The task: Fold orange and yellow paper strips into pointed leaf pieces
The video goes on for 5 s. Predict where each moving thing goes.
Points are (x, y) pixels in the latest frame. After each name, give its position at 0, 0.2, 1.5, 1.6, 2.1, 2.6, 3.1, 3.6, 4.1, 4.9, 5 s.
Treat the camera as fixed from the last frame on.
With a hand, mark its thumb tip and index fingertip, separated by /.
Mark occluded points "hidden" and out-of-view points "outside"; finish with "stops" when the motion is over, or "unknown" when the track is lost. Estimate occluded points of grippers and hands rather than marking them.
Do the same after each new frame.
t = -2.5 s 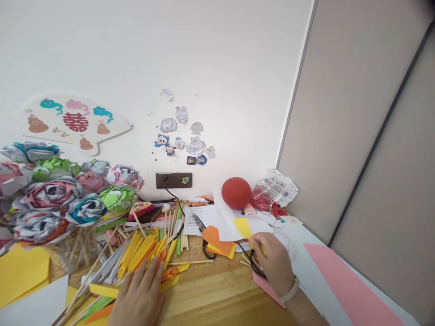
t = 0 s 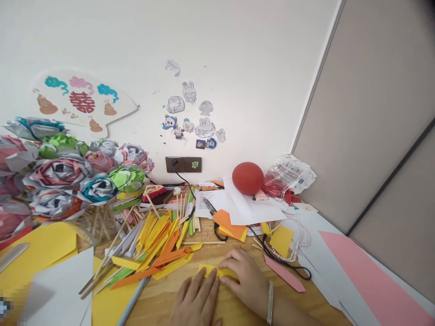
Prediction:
yellow paper strip: (217, 273) (218, 272) (218, 270) (216, 270) (214, 291) (211, 282) (208, 282) (215, 283) stops
left hand: (216, 317)/(223, 282) (215, 315)/(224, 281) (195, 281)/(199, 267) (195, 277)/(199, 261) (207, 291)/(208, 301) (213, 304)/(216, 305) (212, 297)/(216, 308) (210, 306)/(219, 314) (208, 295)/(210, 306) stops
right hand: (223, 279)/(217, 270) (223, 278)/(217, 269) (234, 283)/(230, 262) (229, 283)/(227, 263) (219, 295)/(214, 280) (224, 290)/(218, 303) (219, 296)/(214, 295) (222, 310)/(225, 310) (218, 304)/(221, 297) stops

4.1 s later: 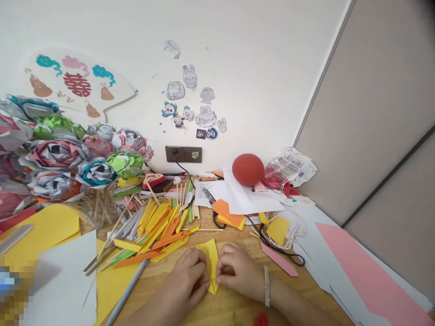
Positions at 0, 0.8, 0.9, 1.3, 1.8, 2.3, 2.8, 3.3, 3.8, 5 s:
left hand: (205, 277)/(206, 286) (204, 281)/(206, 286) (205, 278)/(207, 284) (208, 280)/(207, 283) (210, 274)/(206, 274) (209, 275)/(207, 274) (194, 262)/(211, 255) (207, 279)/(212, 281) (203, 272)/(207, 284) (208, 276)/(207, 281)
right hand: (214, 285)/(217, 278) (214, 283)/(216, 279) (214, 283)/(216, 278) (215, 282)/(218, 278) (210, 294)/(216, 275) (214, 282)/(217, 264) (222, 299)/(215, 267) (216, 277)/(215, 267) (221, 274)/(220, 279) (217, 280)/(221, 277)

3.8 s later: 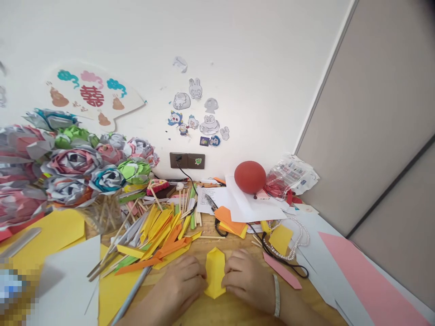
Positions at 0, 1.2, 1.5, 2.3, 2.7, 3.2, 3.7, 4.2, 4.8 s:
left hand: (205, 282)/(209, 295) (210, 286)/(209, 291) (211, 285)/(210, 290) (211, 287)/(207, 291) (206, 285)/(200, 287) (198, 275)/(211, 267) (211, 292)/(209, 265) (209, 291)/(210, 275) (196, 275)/(206, 273)
right hand: (223, 284)/(222, 290) (219, 291)/(223, 287) (220, 288)/(224, 287) (222, 286)/(224, 279) (215, 296)/(223, 277) (217, 299)/(222, 277) (223, 278)/(223, 275) (221, 286)/(225, 264) (228, 269)/(230, 269)

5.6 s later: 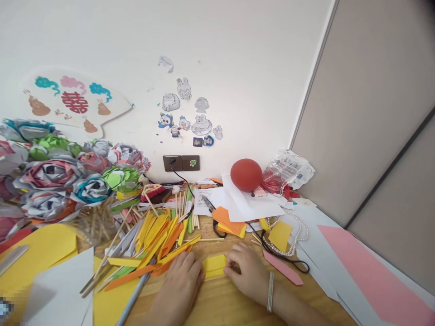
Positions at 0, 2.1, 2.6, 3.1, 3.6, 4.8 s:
yellow paper strip: (215, 267) (225, 293) (216, 277) stops
left hand: (199, 269)/(201, 279) (218, 307)/(223, 300) (204, 283)/(208, 287) (201, 281)/(202, 291) (198, 278)/(198, 287) (202, 280)/(206, 282)
right hand: (227, 271)/(229, 271) (234, 271)/(221, 271) (225, 275)/(227, 274) (225, 273)/(227, 273) (226, 270)/(227, 268) (225, 284)/(218, 275)

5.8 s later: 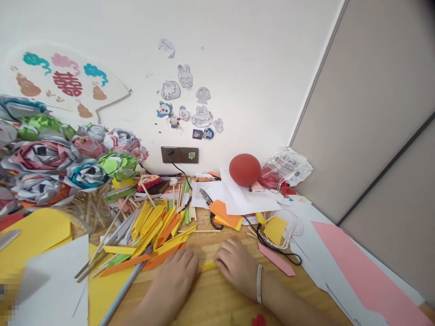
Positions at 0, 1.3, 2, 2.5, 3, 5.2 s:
yellow paper strip: (208, 266) (209, 277) (211, 270) (208, 262) hidden (155, 227)
yellow paper strip: (275, 230) (275, 230) (275, 230) (275, 230) (265, 219) (212, 267)
left hand: (192, 265)/(194, 272) (201, 272)/(201, 287) (194, 274)/(191, 289) (190, 264)/(186, 279) (146, 246)/(153, 242) (209, 288)/(214, 273)
right hand: (218, 259)/(217, 264) (212, 274)/(215, 279) (217, 268)/(218, 278) (221, 261)/(218, 269) (264, 216)/(262, 222) (220, 268)/(216, 267)

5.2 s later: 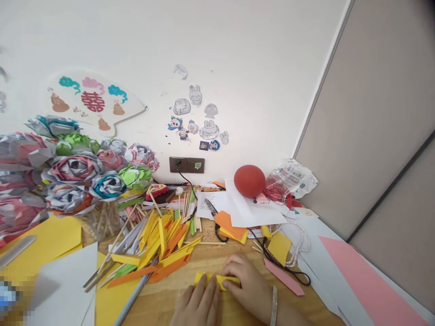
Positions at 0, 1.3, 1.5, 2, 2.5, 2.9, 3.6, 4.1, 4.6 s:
yellow paper strip: (217, 282) (217, 278) (218, 278) (218, 280) (216, 281) (205, 286) (213, 279) stops
left hand: (215, 305)/(220, 289) (215, 306)/(220, 283) (215, 308)/(218, 284) (195, 298)/(212, 284) (204, 280)/(212, 267) (212, 294)/(220, 293) (210, 299)/(218, 313) (211, 298)/(212, 310) (208, 293)/(209, 300)
right hand: (225, 284)/(222, 283) (224, 281)/(222, 278) (224, 284)/(222, 273) (234, 295)/(229, 269) (224, 294)/(222, 272) (227, 288)/(216, 281) (222, 298)/(221, 306) (215, 299)/(216, 300) (218, 295)/(220, 293)

